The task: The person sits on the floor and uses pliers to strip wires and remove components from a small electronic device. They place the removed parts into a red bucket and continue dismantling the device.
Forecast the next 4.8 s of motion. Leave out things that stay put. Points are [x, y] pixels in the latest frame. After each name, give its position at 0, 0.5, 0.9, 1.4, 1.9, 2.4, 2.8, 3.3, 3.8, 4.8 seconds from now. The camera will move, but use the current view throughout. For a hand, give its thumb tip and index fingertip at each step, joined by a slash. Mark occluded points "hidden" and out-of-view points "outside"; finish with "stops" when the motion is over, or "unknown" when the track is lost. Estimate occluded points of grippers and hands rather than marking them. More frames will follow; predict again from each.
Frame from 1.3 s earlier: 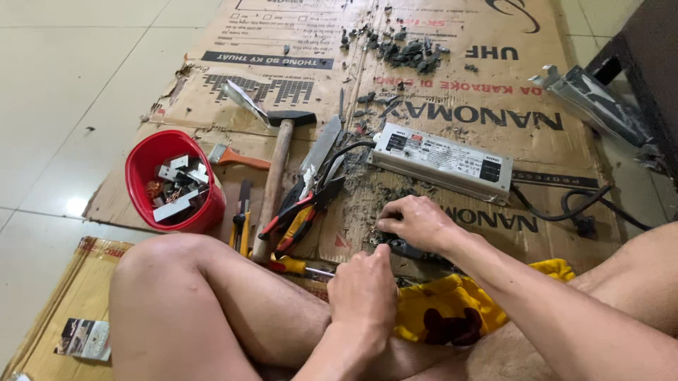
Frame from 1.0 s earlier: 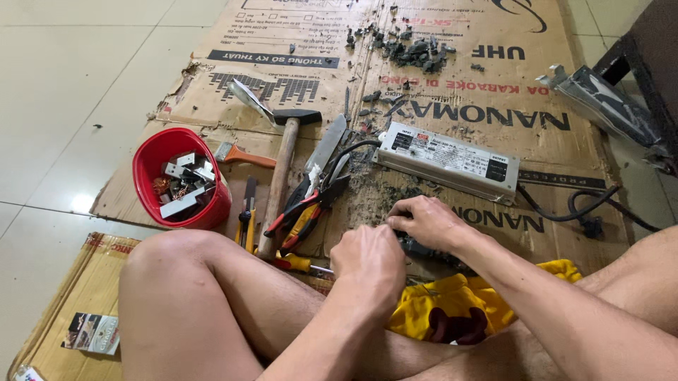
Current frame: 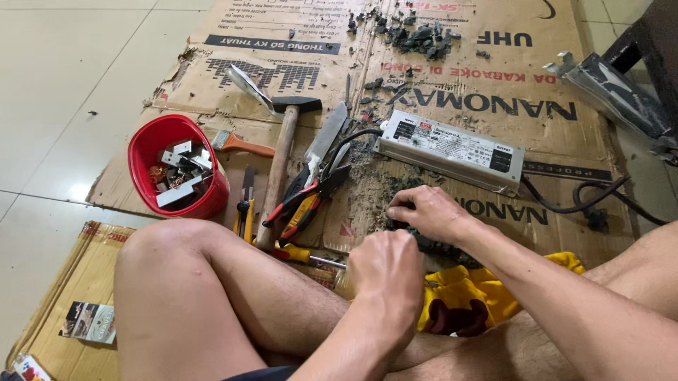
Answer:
red and black pliers: [310, 193] [310, 193] [310, 193] [329, 194] [351, 196] [355, 227] [362, 231] [377, 236] [407, 256] [361, 227]
small circuit board: [432, 243] [420, 240] [420, 228] [441, 222] [439, 222] [440, 227] [441, 221] [443, 220] [445, 217] [444, 236]
left hand: [399, 258]/[396, 260] [378, 243]/[381, 242] [330, 210]/[323, 191] [336, 225]/[295, 185] [348, 216]/[333, 207] [342, 237]/[332, 238] [360, 261]/[342, 235] [362, 243]/[356, 239] [411, 248]/[411, 260] [363, 226]/[353, 225]
right hand: [390, 211]/[389, 217] [400, 207]/[400, 191] [432, 249]/[433, 220] [409, 233]/[401, 207] [405, 222]/[404, 216] [417, 215]/[413, 215] [417, 208]/[420, 209] [446, 234]/[446, 205] [440, 237]/[449, 213] [425, 221]/[423, 206]

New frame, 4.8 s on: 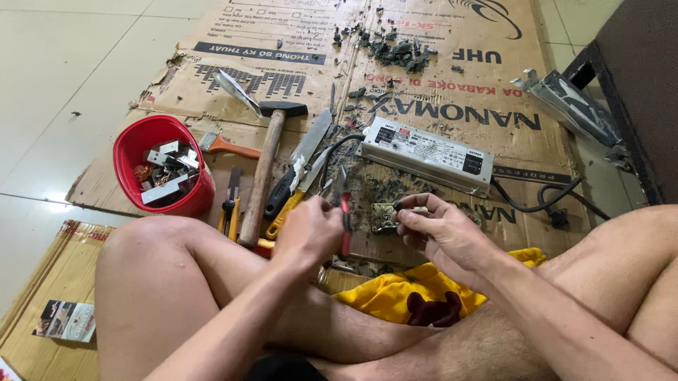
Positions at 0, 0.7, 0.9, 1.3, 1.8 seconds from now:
yellow-handled knife: [299, 193] [299, 193] [312, 185] [342, 190] [398, 198]
small dark electronic component: [400, 210] [407, 232] [407, 235] [391, 217] [394, 210]
left hand: [346, 222]/[337, 223] [303, 225]/[296, 201] [304, 215]/[293, 194] [356, 189]/[359, 206] [386, 224]/[393, 210]
right hand: [404, 217]/[403, 203] [403, 222]/[403, 217] [403, 227]/[409, 219] [398, 220]/[394, 215] [399, 220]/[398, 210]

